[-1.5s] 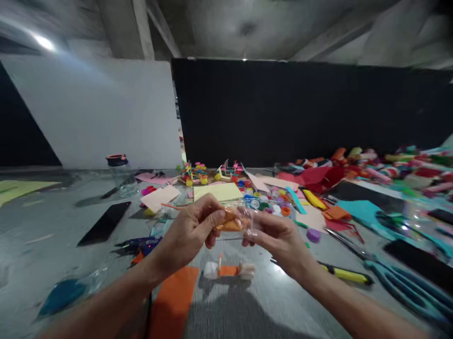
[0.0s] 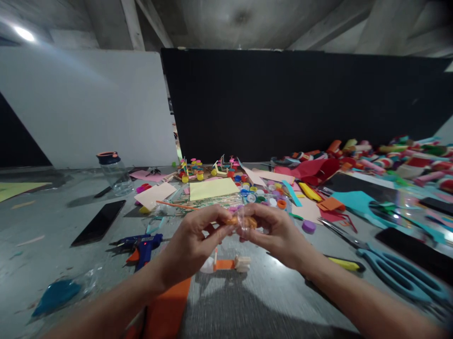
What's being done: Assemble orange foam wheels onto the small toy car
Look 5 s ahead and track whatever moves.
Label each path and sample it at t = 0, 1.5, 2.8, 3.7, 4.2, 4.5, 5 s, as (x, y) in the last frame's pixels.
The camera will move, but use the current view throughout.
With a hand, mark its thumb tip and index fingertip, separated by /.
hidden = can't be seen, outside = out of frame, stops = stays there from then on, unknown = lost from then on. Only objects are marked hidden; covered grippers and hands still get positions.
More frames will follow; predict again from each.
clear plastic clay wrapper: (241, 220) (217, 200) hidden (155, 220) stops
orange foam clay piece: (244, 222) (259, 200) (269, 192) hidden hidden (215, 210) (210, 212)
left hand: (233, 226)/(234, 229) (201, 200)/(202, 201) (192, 202)/(191, 201) (222, 184)/(221, 175) (179, 164)/(206, 155) (187, 170)/(220, 161) (185, 186)/(224, 166)
right hand: (236, 231)/(235, 225) (251, 204)/(250, 205) (261, 191)/(258, 197) (225, 177)/(226, 157) (187, 183)/(193, 156) (199, 168)/(210, 151) (212, 165)/(212, 153)

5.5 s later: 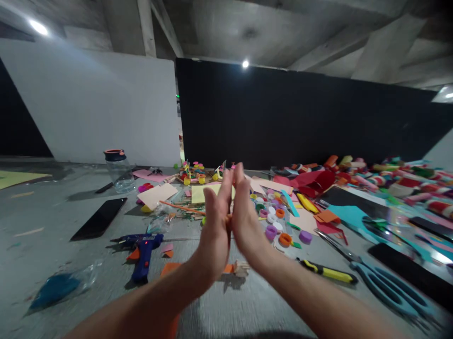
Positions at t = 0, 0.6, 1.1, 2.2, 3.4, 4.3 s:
orange foam clay piece: (229, 221) (243, 216) (239, 209) (256, 210) (265, 206) (252, 207)
orange foam clay piece: hidden hidden hidden hidden (235, 201) (227, 218)
left hand: (206, 184)/(239, 171) (242, 198)/(250, 184) (227, 187)/(244, 179) (256, 212)/(255, 202) (240, 200)/(233, 199) (228, 219)/(233, 218)
right hand: (240, 173)/(236, 159) (253, 161)/(251, 151) (238, 217)/(239, 208) (253, 214)/(254, 209) (261, 209)/(262, 207) (253, 206)/(247, 205)

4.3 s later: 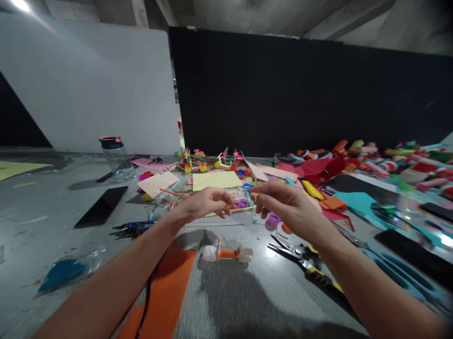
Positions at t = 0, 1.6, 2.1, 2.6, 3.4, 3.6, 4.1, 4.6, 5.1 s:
orange foam clay piece: (256, 196) hidden hidden hidden hidden hidden hidden (239, 200) (251, 200)
orange foam clay piece: (228, 207) (239, 239) stops
left hand: (230, 208)/(235, 208) (185, 158)/(206, 141) (181, 153)/(220, 142) (195, 161)/(218, 143) (214, 171)/(231, 159) (211, 167)/(236, 160) (213, 170)/(232, 158) (213, 167)/(248, 169) (251, 175)/(268, 183)
right hand: (257, 195)/(250, 194) (177, 173)/(182, 144) (191, 164)/(203, 140) (187, 186)/(193, 144) (218, 170)/(215, 156) (214, 174)/(211, 161) (205, 180)/(213, 151) (241, 204)/(234, 198) (252, 200)/(249, 201)

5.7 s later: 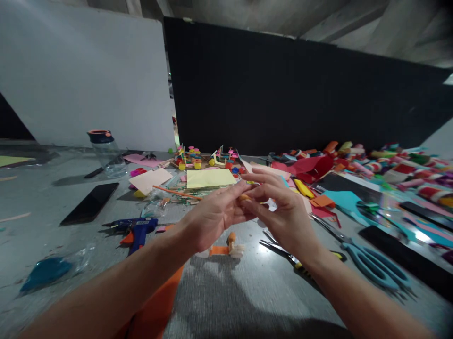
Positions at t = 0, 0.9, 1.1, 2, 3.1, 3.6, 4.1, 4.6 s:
orange foam clay piece: (244, 199) (247, 193) (251, 190) (250, 190) (235, 240) (235, 245) stops
left hand: (252, 179)/(267, 187) (249, 183)/(254, 184) (253, 184)/(257, 185) (251, 186)/(254, 186) (224, 252)/(230, 224) (234, 261)/(236, 242) (234, 255)/(235, 240) (232, 248)/(234, 249)
right hand: (243, 199)/(244, 202) (249, 198)/(250, 182) (250, 195)/(248, 184) (250, 205)/(248, 189) (237, 246)/(236, 240) (234, 249)/(236, 244) (234, 251)/(234, 241) (245, 247)/(237, 244)

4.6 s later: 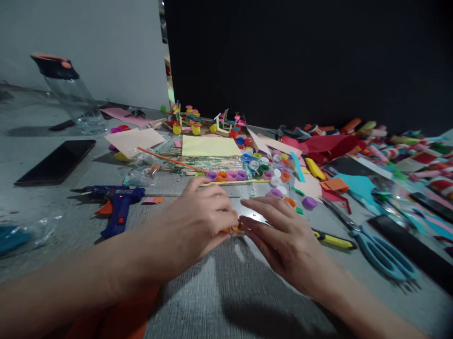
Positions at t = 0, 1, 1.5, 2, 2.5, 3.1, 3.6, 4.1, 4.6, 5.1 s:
orange foam clay piece: (233, 216) (233, 216) (233, 216) (236, 213) (258, 216) (253, 226) (202, 158) (190, 218) hidden hidden
left hand: (235, 232)/(236, 234) (232, 229)/(235, 235) (224, 210)/(231, 210) (222, 202)/(226, 197) (257, 219)/(259, 212) (247, 225)/(252, 228) (203, 156)/(202, 150) (206, 156)/(217, 173) (147, 126)/(199, 133) (188, 140)/(190, 145)
right hand: (250, 232)/(240, 227) (250, 233)/(237, 228) (257, 209)/(258, 218) (238, 213)/(233, 216) (256, 226)/(260, 221) (259, 230)/(260, 242) (263, 176)/(257, 177) (202, 218)/(190, 217) (126, 209)/(114, 148) (195, 166)/(158, 142)

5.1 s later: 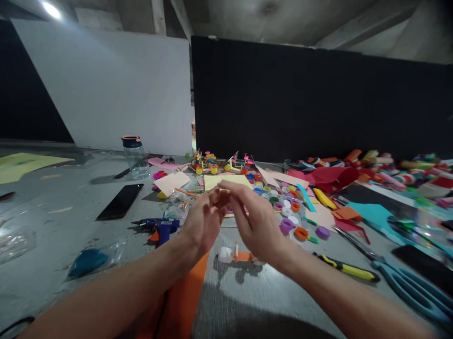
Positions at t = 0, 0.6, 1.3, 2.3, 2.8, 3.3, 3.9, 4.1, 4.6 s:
left hand: (222, 186)/(224, 190) (231, 190)/(245, 184) (244, 206)/(251, 199) (217, 175)/(237, 164) (210, 164)/(245, 151) (221, 177)/(246, 164) (267, 207)/(274, 190) (271, 203)/(271, 182) (284, 207)/(293, 200)
right hand: (230, 203)/(212, 191) (229, 181)/(218, 182) (243, 169)/(236, 176) (194, 200)/(198, 164) (217, 187)/(224, 141) (220, 184)/(220, 147) (264, 167)/(257, 156) (269, 206)/(264, 199) (277, 218)/(279, 216)

